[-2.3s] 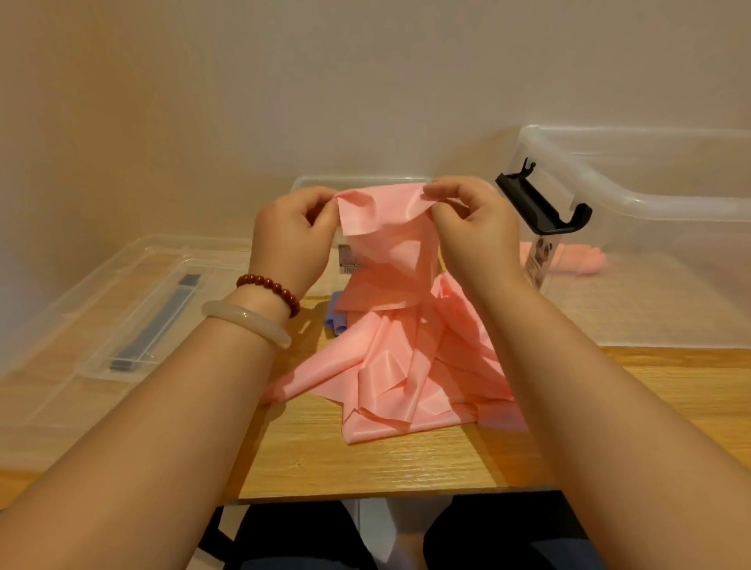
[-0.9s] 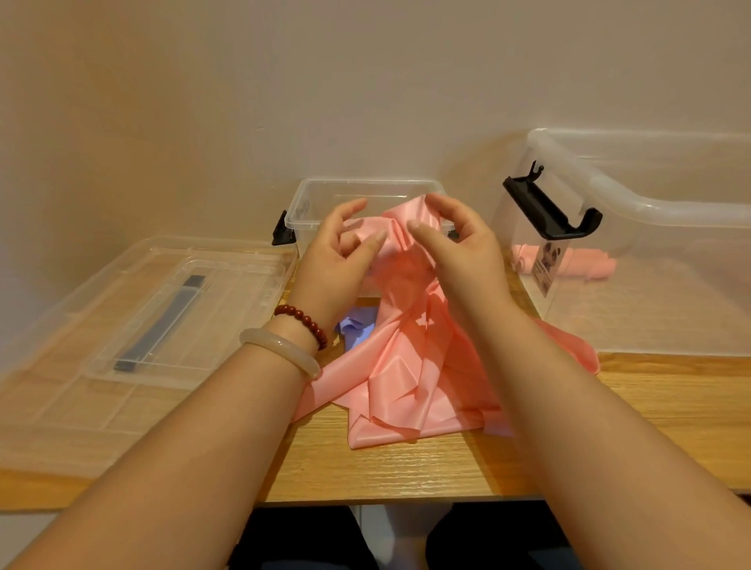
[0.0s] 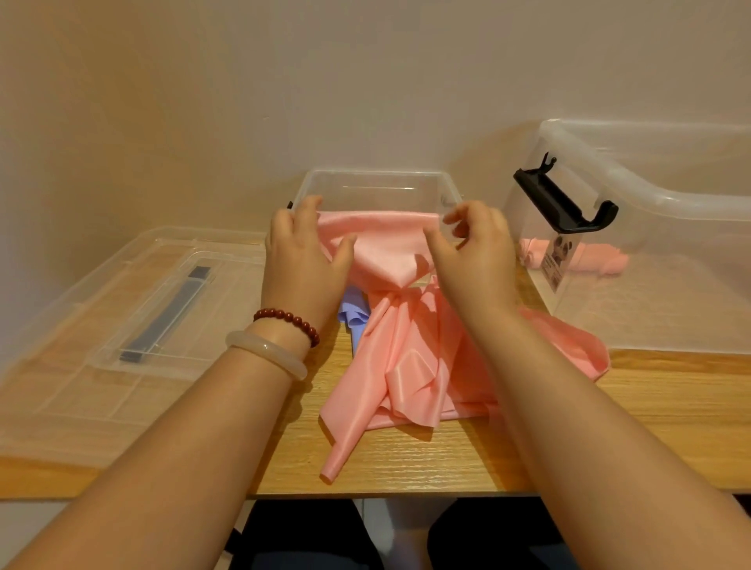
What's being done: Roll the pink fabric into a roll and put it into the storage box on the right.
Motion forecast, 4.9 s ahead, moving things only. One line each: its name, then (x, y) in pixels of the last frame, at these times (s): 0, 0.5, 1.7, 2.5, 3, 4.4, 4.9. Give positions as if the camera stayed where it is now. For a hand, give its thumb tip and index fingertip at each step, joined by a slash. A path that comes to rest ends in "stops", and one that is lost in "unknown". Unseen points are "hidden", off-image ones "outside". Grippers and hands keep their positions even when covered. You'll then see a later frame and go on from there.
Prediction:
pink fabric strip: (385, 253) (382, 265) (370, 263) (376, 265) (377, 266) (382, 242) (382, 259)
left hand: (349, 236)/(321, 198) (385, 291)/(345, 218) (350, 280)/(358, 248) (342, 264)/(338, 251) (342, 254)/(339, 220) (335, 195)/(317, 171) (348, 190)/(331, 174)
right hand: (433, 226)/(441, 227) (408, 321)/(405, 310) (421, 327)/(403, 297) (403, 263)/(389, 257) (408, 246)/(401, 279) (425, 195)/(431, 160) (428, 195)/(433, 181)

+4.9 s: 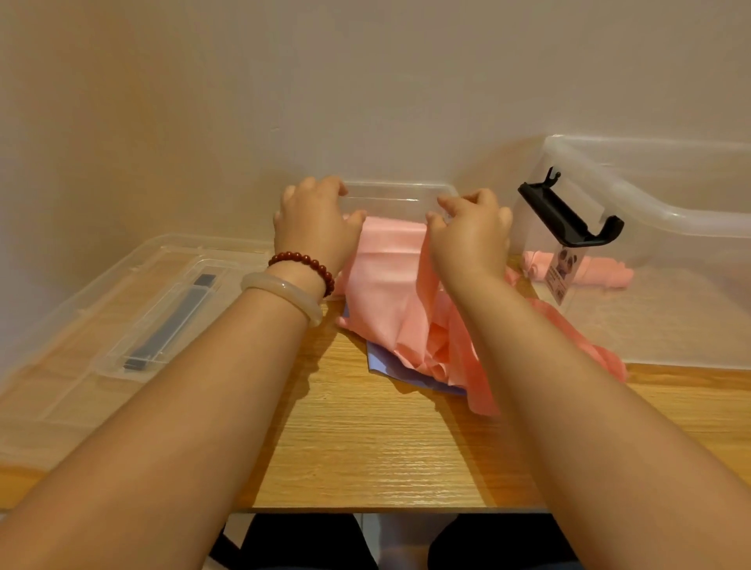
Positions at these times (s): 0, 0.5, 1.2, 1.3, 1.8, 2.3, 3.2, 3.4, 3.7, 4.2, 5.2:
pink fabric strip: (390, 270) (399, 277) (402, 225) (397, 226) (400, 271) (401, 275) (404, 215) (408, 264) (408, 256) (404, 202) (406, 231)
left hand: (357, 202)/(340, 186) (384, 273)/(344, 246) (364, 182)/(345, 147) (367, 212)/(337, 144) (353, 215)/(323, 186) (372, 281)/(344, 253) (356, 162)/(332, 131) (378, 244)/(348, 201) (363, 250)/(327, 195) (359, 171)/(326, 69) (382, 212)/(361, 213)
right hand: (436, 207)/(440, 194) (435, 248)/(450, 202) (434, 188)/(436, 159) (427, 209)/(433, 147) (450, 221)/(447, 199) (442, 261)/(449, 278) (446, 205)/(464, 139) (429, 250)/(466, 170) (442, 235)/(477, 164) (457, 164)/(441, 115) (446, 208)/(440, 157)

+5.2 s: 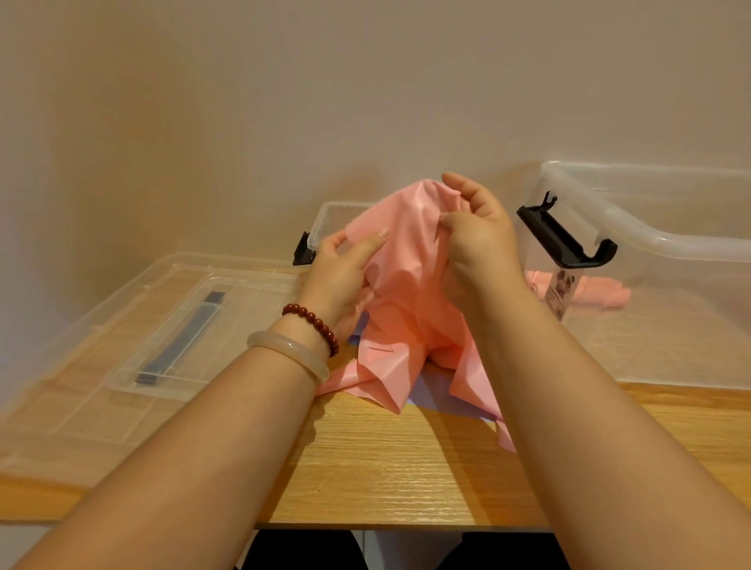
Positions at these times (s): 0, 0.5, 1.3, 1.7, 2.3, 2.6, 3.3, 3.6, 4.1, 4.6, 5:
pink fabric strip: (408, 253) (413, 232) (418, 229) (412, 242) (405, 281) (401, 289) (412, 278) (412, 256) (404, 256) (403, 292) (407, 271)
left hand: (386, 235)/(365, 235) (375, 170)/(351, 134) (396, 192)/(356, 149) (373, 162)/(352, 109) (380, 219)/(371, 179) (367, 235)/(361, 210) (380, 218)/(365, 164) (383, 199)/(367, 155) (350, 207)/(340, 164) (357, 226)/(351, 199) (384, 257)/(332, 215)
right hand: (446, 231)/(440, 184) (441, 171)/(476, 152) (440, 191)/(433, 165) (427, 171)/(450, 176) (445, 210)/(446, 211) (437, 242)/(461, 236) (455, 232)/(434, 215) (445, 224)/(442, 173) (462, 208)/(450, 208) (445, 236)/(473, 252) (438, 225)/(422, 228)

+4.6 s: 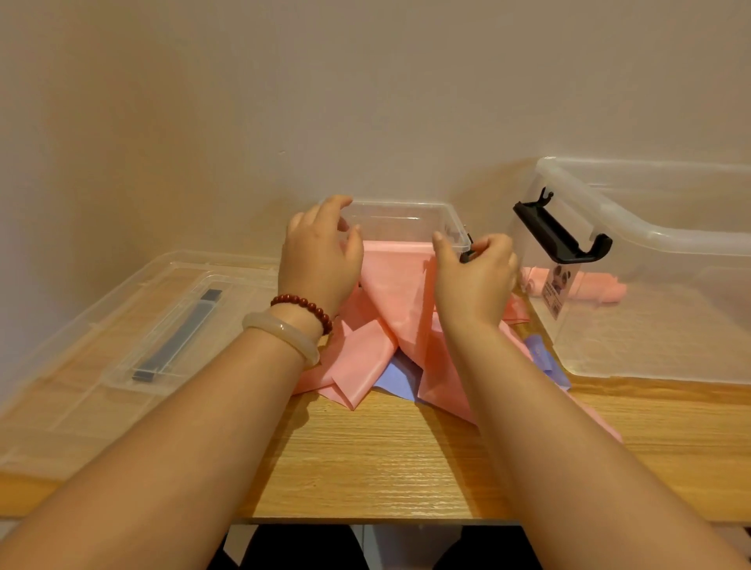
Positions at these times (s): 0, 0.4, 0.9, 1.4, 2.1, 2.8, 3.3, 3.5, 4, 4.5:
pink fabric strip: (399, 288) (402, 267) (393, 238) (404, 268) (392, 254) (408, 258) (403, 269) (401, 282) (404, 284) (384, 245)
left hand: (352, 221)/(346, 195) (379, 253)/(327, 211) (365, 175)/(315, 119) (393, 233)/(343, 186) (343, 185)/(319, 133) (345, 223)/(313, 172) (349, 235)/(320, 189) (361, 249)/(316, 206) (385, 259)/(311, 201) (347, 187)/(300, 133)
right hand: (440, 232)/(469, 248) (433, 220)/(417, 223) (383, 240)/(384, 239) (396, 225)/(403, 223) (452, 194)/(435, 228) (422, 209)/(426, 187) (448, 244)/(442, 210) (426, 233)/(454, 251) (431, 224)/(412, 243) (434, 225)/(446, 168)

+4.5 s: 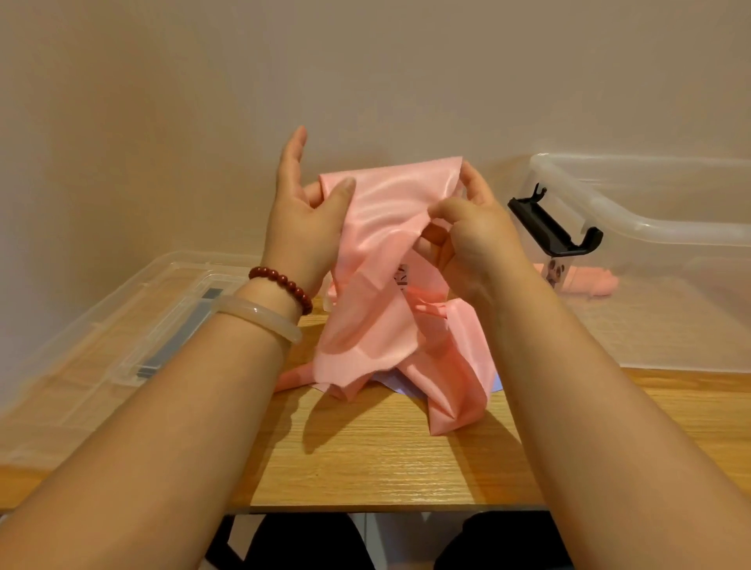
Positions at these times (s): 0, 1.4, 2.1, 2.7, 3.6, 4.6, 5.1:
pink fabric strip: (381, 241) (387, 296) (385, 299) (388, 296) (385, 293) (389, 296) (395, 298)
left hand: (345, 185)/(298, 133) (355, 228)/(336, 182) (340, 267)/(306, 209) (353, 256)/(317, 214) (358, 312)/(332, 261) (373, 317)/(374, 322) (369, 321)/(382, 320)
right hand: (429, 220)/(441, 165) (429, 234)/(422, 220) (434, 267)/(428, 264) (439, 249)/(448, 238) (367, 358)/(386, 328) (393, 338)/(398, 332) (406, 316)/(413, 321)

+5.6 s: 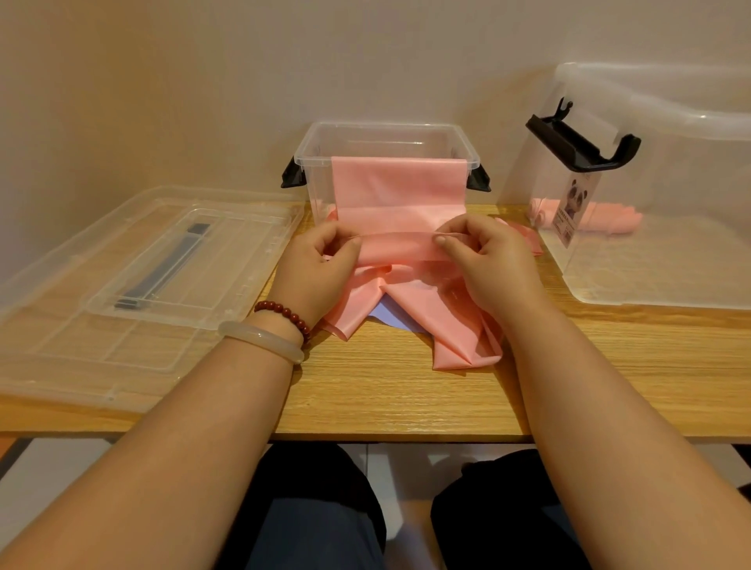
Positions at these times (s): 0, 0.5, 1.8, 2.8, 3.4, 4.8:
left hand: (355, 239)/(367, 246) (345, 245)/(369, 244) (343, 242)/(365, 240) (356, 240)/(362, 233) (353, 231)/(361, 223) (360, 237)/(369, 241)
right hand: (439, 236)/(435, 240) (459, 221)/(452, 239) (448, 229)/(446, 234) (451, 229)/(451, 232) (453, 231)/(444, 230) (447, 234)/(443, 238)

